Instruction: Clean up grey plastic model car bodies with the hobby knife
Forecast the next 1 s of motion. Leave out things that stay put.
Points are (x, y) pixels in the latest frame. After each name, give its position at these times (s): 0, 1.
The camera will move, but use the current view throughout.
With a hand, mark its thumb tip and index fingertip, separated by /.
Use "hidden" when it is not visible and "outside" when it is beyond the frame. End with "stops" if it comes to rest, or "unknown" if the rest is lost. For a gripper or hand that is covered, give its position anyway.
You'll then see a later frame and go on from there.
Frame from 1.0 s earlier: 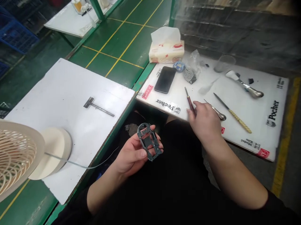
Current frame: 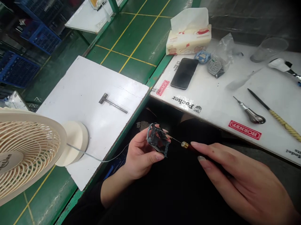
grey plastic model car body: (158, 139) (151, 135)
hobby knife with dark red handle: (186, 146) (175, 141)
left hand: (163, 159)/(156, 126) (155, 149)/(151, 126)
right hand: (204, 159)/(189, 145) (191, 151)/(182, 140)

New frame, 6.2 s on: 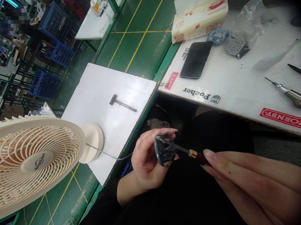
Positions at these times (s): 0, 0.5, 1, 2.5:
grey plastic model car body: (165, 149) (167, 146) (167, 143) (191, 141)
hobby knife with dark red handle: hidden (196, 152) (195, 151) (241, 83)
left hand: (179, 157)/(164, 131) (180, 156)/(165, 131) (181, 153)/(167, 129) (191, 151)/(187, 136)

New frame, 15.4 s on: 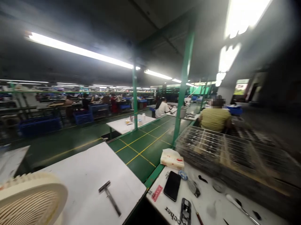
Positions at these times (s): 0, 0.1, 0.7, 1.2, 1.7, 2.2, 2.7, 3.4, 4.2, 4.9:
grey plastic model car body: (185, 212) (185, 212) (185, 212) (185, 212) (185, 212) (187, 212) outside outside outside outside
hobby knife with dark red handle: (198, 216) (198, 216) (198, 216) (198, 216) (198, 216) (198, 216) (198, 216) (198, 216) (198, 216) outside

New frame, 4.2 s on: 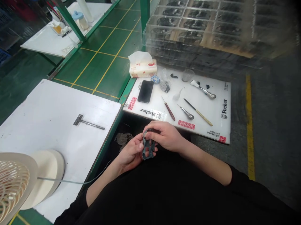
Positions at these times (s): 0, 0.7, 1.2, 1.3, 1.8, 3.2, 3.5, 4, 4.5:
grey plastic model car body: (149, 145) (140, 138) (128, 133) (129, 133) (127, 137) (129, 148) (129, 149) (131, 147) (131, 145)
hobby knife with dark red handle: (168, 109) (168, 108) (168, 106) (167, 108) (156, 132) (145, 145) stops
left hand: (144, 143)/(151, 137) (138, 137)/(141, 130) (121, 132)/(129, 128) (121, 132)/(128, 130) (122, 140)/(126, 134) (119, 152)/(132, 144) (122, 151)/(130, 141) (127, 149)/(137, 142) (127, 148)/(137, 140)
right hand: (144, 133)/(143, 135) (163, 113)/(163, 110) (170, 113)/(169, 109) (168, 115)/(167, 112) (158, 138)/(157, 133) (154, 146)/(145, 145) stops

